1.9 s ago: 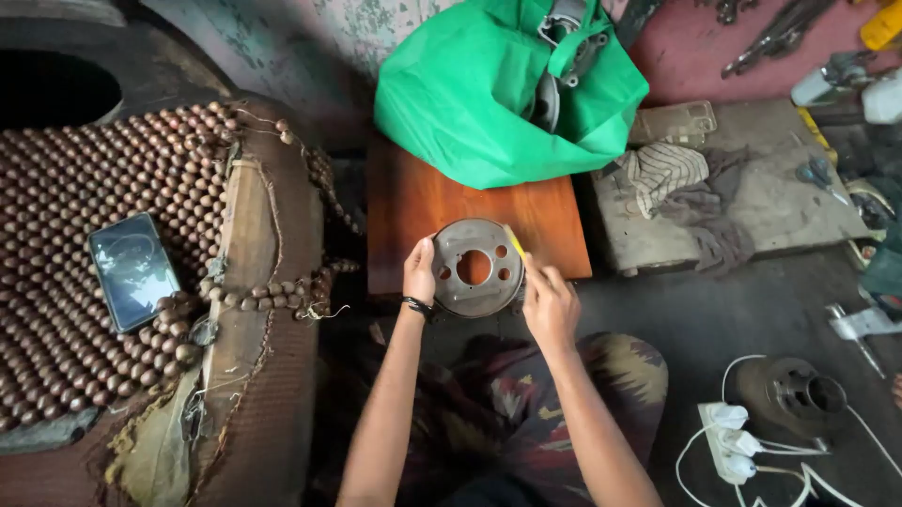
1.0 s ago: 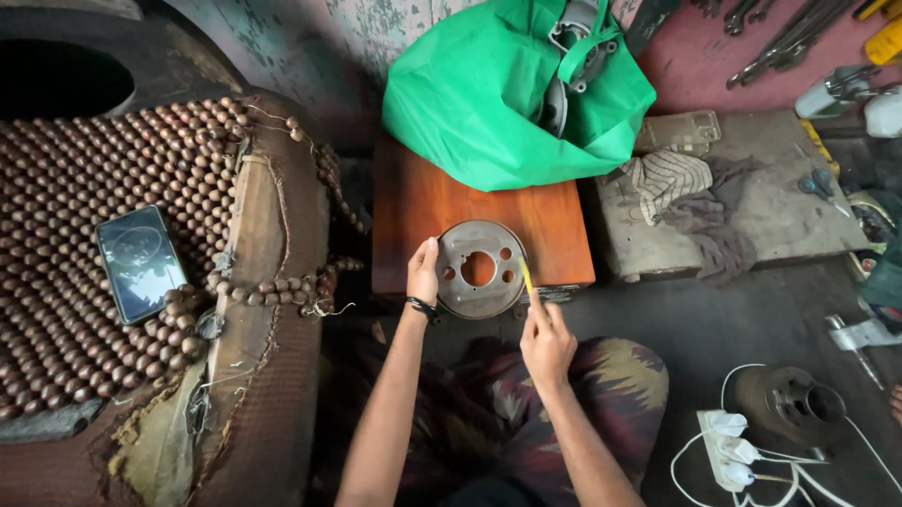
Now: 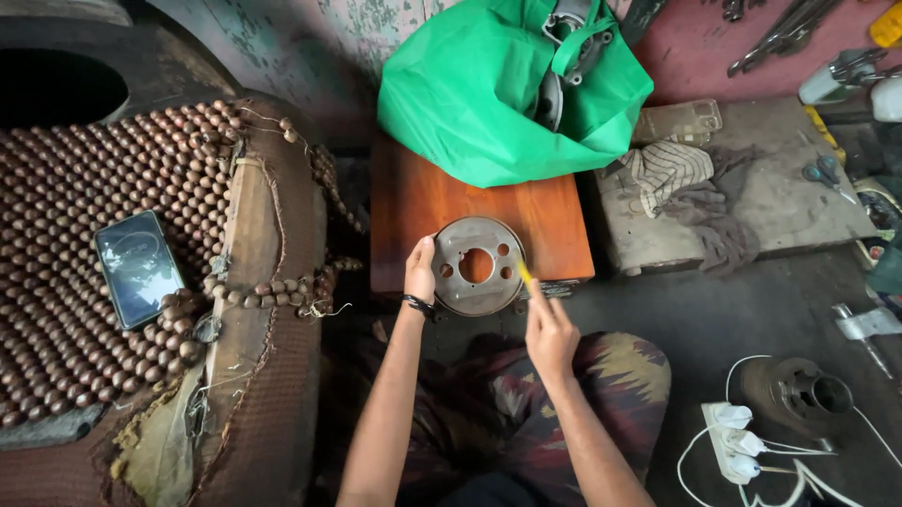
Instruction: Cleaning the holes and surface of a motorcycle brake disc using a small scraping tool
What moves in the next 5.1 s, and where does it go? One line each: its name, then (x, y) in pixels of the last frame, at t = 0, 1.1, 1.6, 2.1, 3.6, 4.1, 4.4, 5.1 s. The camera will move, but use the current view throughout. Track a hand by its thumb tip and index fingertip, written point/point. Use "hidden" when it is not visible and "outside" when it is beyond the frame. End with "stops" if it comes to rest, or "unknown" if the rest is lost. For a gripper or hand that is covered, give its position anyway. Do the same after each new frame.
small yellow-handled scraping brush: (526, 275) (493, 304) (523, 284) (496, 297) (480, 244) (480, 253) (465, 258) (494, 236)
right hand: (531, 299)/(529, 280) (506, 329)/(496, 315) (529, 314)/(526, 290) (507, 328)/(499, 309) (492, 272)/(483, 256) (495, 279)/(486, 261) (481, 282)/(471, 267) (505, 261)/(500, 243)

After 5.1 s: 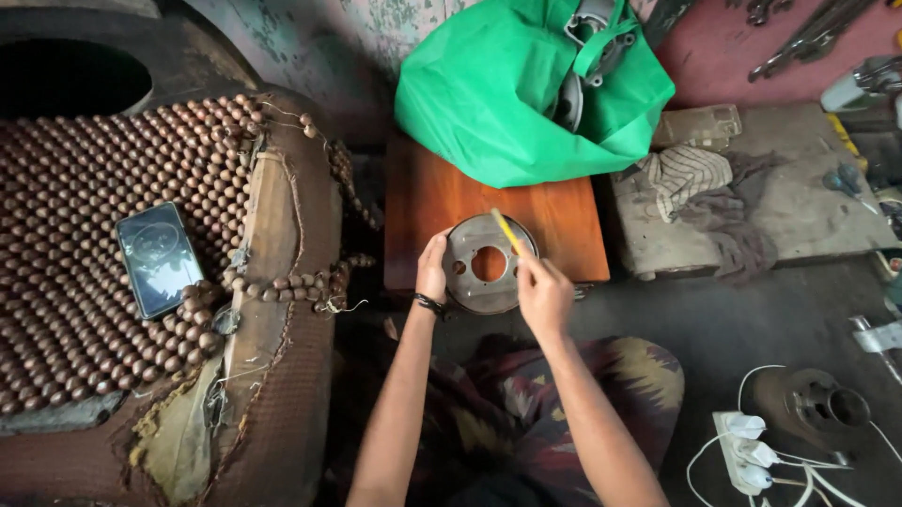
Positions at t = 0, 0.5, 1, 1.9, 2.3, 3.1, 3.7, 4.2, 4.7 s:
small yellow-handled scraping brush: (510, 235) (523, 269) (525, 279) (538, 272) (544, 290) (520, 293) (532, 289) (519, 292) (535, 278)
left hand: (443, 234)/(453, 227) (446, 234)/(455, 226) (445, 235)/(454, 228) (443, 296)/(442, 295) (466, 308)/(471, 305) (472, 315)/(476, 310) (502, 348)/(494, 355) (531, 409)/(520, 360) (528, 406)/(520, 360)
right hand: (520, 261)/(516, 243) (532, 297)/(528, 279) (519, 298)/(530, 285) (527, 293)/(540, 281) (548, 305)/(543, 283) (540, 314)/(530, 302) (548, 306)/(541, 294) (535, 308)/(528, 299) (548, 296)/(543, 282)

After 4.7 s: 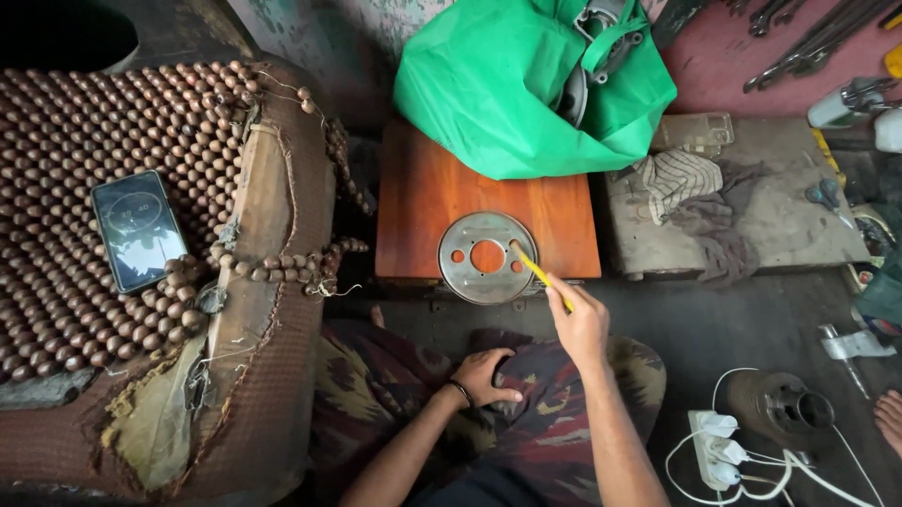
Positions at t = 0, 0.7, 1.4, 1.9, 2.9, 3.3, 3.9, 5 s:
small yellow-handled scraping brush: (537, 272) (537, 278) (518, 290) (509, 299) (517, 274) (517, 273) (528, 268) (526, 267)
left hand: (520, 398)/(512, 353) (522, 398)/(513, 353) (522, 396)/(512, 352) (522, 396)/(512, 353) (522, 394)/(515, 352) (466, 291)/(470, 295) (470, 302)/(442, 218) (468, 302)/(444, 227)
right hand: (549, 290)/(545, 276) (543, 295)/(539, 282) (532, 305)/(525, 295) (523, 317)/(517, 305) (544, 279)/(533, 272) (540, 274)/(526, 268) (551, 273)/(539, 266) (548, 274)/(533, 267)

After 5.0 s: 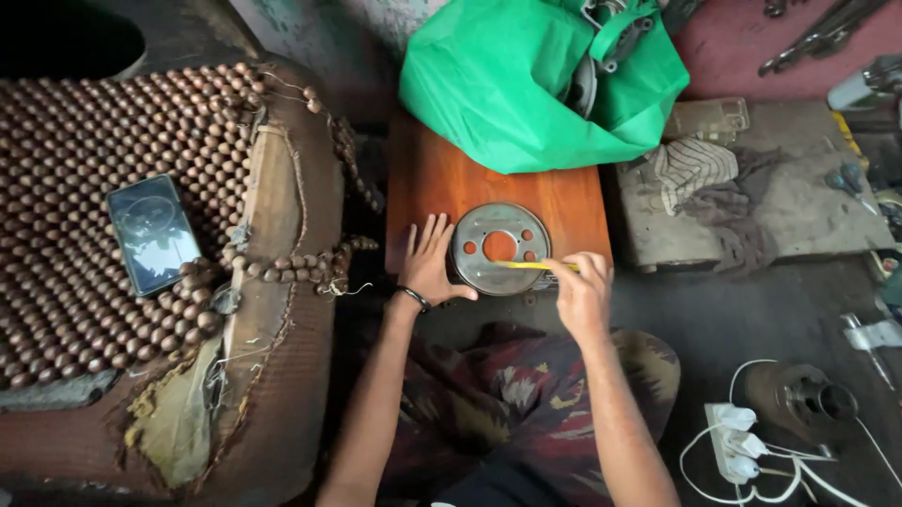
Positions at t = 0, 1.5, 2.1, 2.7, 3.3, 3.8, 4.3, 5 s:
small yellow-handled scraping brush: (534, 265) (513, 266) (511, 268) (519, 266) (538, 263) (553, 263) (535, 263) (542, 263)
right hand: (556, 271)/(541, 264) (535, 267)/(523, 263) (531, 267)/(517, 264) (540, 269)/(527, 264) (565, 267)/(549, 261) (580, 267)/(564, 261) (556, 268)/(542, 260) (567, 265)/(555, 260)

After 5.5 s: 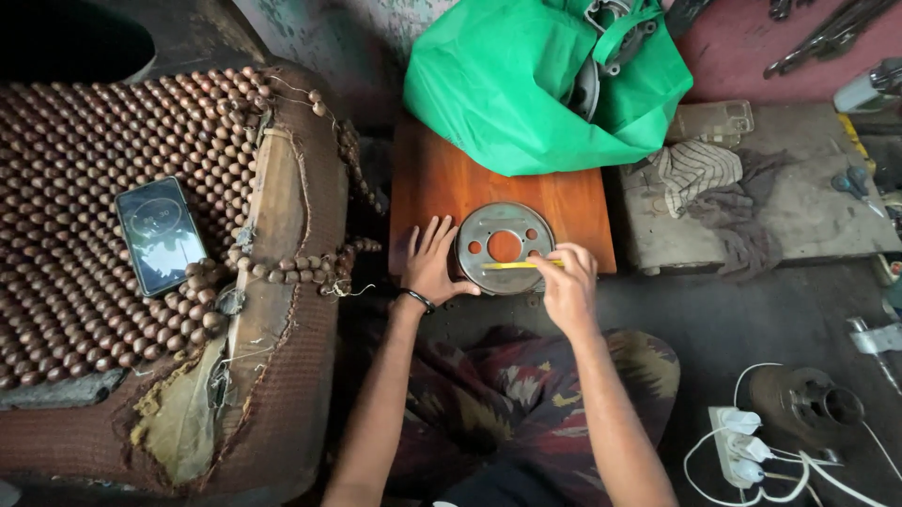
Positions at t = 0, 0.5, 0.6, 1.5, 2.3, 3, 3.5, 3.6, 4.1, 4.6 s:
small yellow-handled scraping brush: (517, 265) (517, 264) (521, 263) (554, 264) (534, 265) (524, 267) (555, 277) (536, 281) (554, 283) (555, 281)
right hand: (542, 266)/(529, 261) (535, 263)/(523, 260) (539, 264)/(527, 259) (576, 267)/(565, 262) (552, 267)/(540, 262) (544, 271)/(532, 266) (576, 280)/(565, 275) (553, 282)/(542, 282) (573, 284)/(562, 281) (579, 285)/(564, 279)

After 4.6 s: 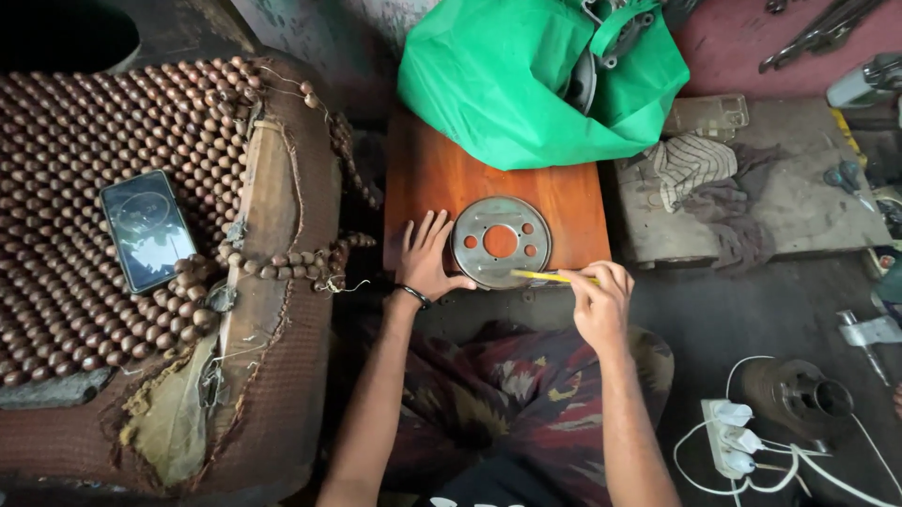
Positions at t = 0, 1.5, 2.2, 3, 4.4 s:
small yellow-handled scraping brush: (547, 276) (513, 275) (532, 269) (541, 269) (514, 266)
right hand: (571, 280)/(557, 273) (535, 275)/(522, 271) (556, 270)/(540, 267) (563, 269)/(549, 267) (533, 269)/(519, 262)

